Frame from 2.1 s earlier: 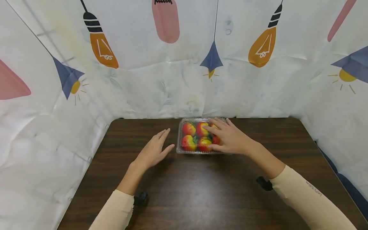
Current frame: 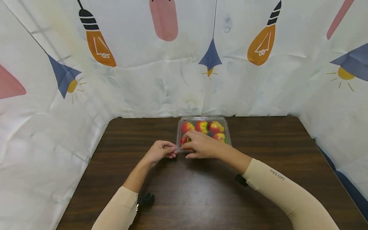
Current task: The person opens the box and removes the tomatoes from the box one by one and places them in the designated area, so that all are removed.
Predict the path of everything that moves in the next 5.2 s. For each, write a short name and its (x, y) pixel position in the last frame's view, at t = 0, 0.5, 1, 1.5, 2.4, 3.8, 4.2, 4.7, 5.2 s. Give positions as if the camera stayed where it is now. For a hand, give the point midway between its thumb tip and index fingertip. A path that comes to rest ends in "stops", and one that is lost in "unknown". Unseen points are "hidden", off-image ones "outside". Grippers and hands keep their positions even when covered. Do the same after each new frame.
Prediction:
right hand: (177, 156) (176, 155) (174, 154) (172, 152) stops

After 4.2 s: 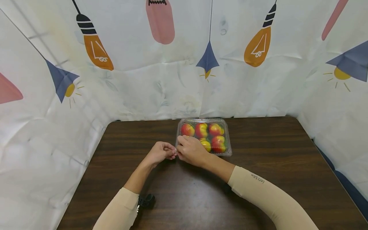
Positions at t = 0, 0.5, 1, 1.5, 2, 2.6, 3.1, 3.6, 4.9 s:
left hand: (169, 153) (169, 154) (169, 154) (169, 153) (166, 150) (167, 145) (174, 144) (184, 145) (215, 156)
right hand: (172, 151) (173, 151) (172, 152) (173, 155) (179, 157) (196, 153) (211, 148) (225, 146) (228, 152)

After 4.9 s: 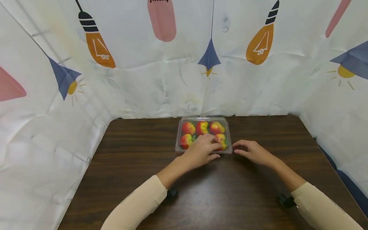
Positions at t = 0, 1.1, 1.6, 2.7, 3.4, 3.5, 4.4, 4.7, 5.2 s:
left hand: (216, 154) (224, 155) (224, 154) (223, 151) stops

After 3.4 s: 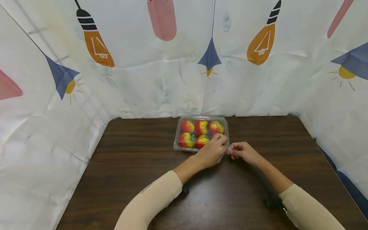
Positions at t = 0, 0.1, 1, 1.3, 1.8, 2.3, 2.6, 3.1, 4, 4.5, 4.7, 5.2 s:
left hand: (222, 151) (222, 151) (221, 151) (220, 151) (222, 150) (224, 148) (225, 144) (225, 137) (209, 124) (197, 120) (192, 116) (182, 104)

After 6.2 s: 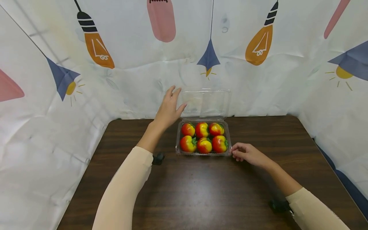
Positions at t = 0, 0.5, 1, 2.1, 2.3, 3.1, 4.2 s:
left hand: (178, 96) (176, 101) (176, 111) (170, 133) (169, 136) (170, 143) (173, 147)
right hand: (228, 154) (233, 145) (234, 139) (227, 131) (225, 132) (219, 136) (212, 144)

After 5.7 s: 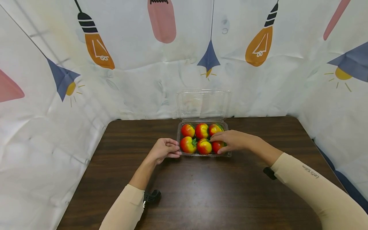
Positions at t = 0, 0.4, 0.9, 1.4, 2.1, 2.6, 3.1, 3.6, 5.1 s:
red and yellow tomato: (219, 146) (219, 146) (219, 146) (219, 146) (219, 145) (219, 144) (219, 144) (220, 143) (231, 141)
right hand: (209, 149) (210, 149) (211, 149) (211, 149) (211, 149) (212, 149) (212, 149) (212, 148) (224, 142)

